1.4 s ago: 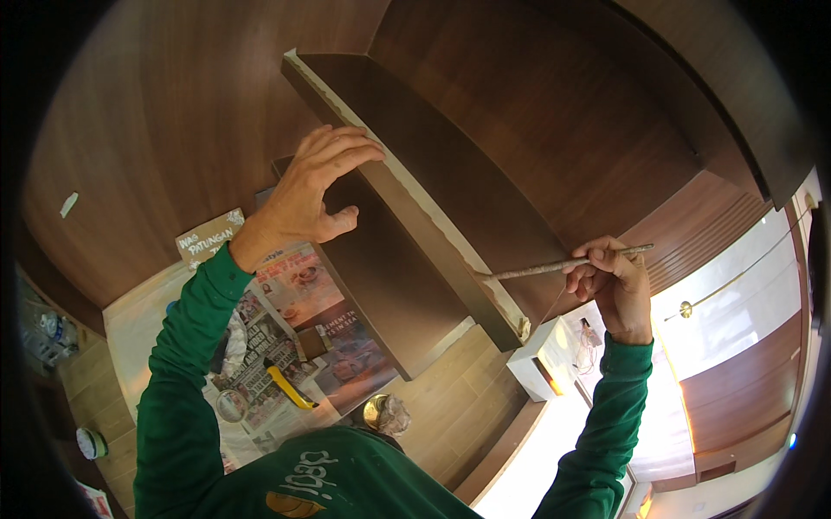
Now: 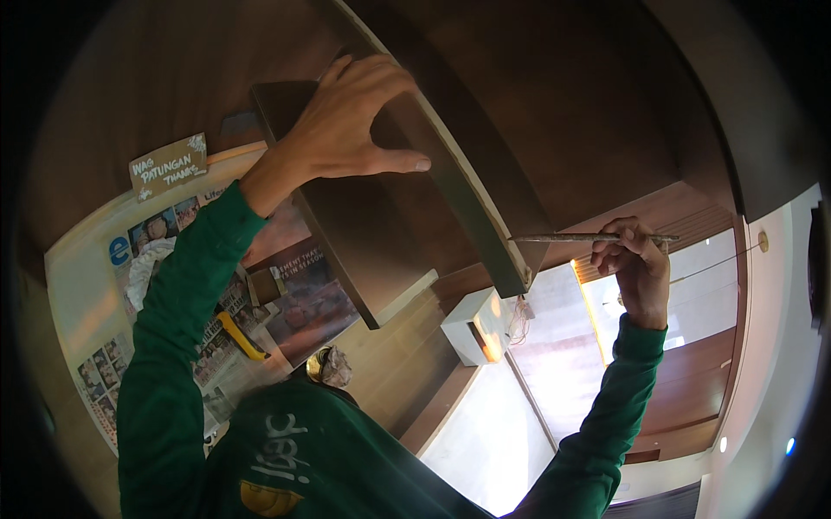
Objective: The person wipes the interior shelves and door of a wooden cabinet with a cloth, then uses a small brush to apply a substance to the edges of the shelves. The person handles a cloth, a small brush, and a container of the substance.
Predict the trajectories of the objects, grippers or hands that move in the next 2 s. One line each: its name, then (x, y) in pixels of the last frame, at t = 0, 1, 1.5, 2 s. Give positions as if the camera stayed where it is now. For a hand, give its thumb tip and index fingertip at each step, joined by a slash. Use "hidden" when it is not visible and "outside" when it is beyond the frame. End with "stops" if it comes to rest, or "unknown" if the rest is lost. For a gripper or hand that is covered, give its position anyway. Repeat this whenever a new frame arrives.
small thin paintbrush: (593, 237) (596, 256) (604, 254) (632, 295)
right hand: (627, 233)/(608, 231) (624, 246)/(609, 246) (630, 242)/(612, 242) (667, 302)/(646, 290)

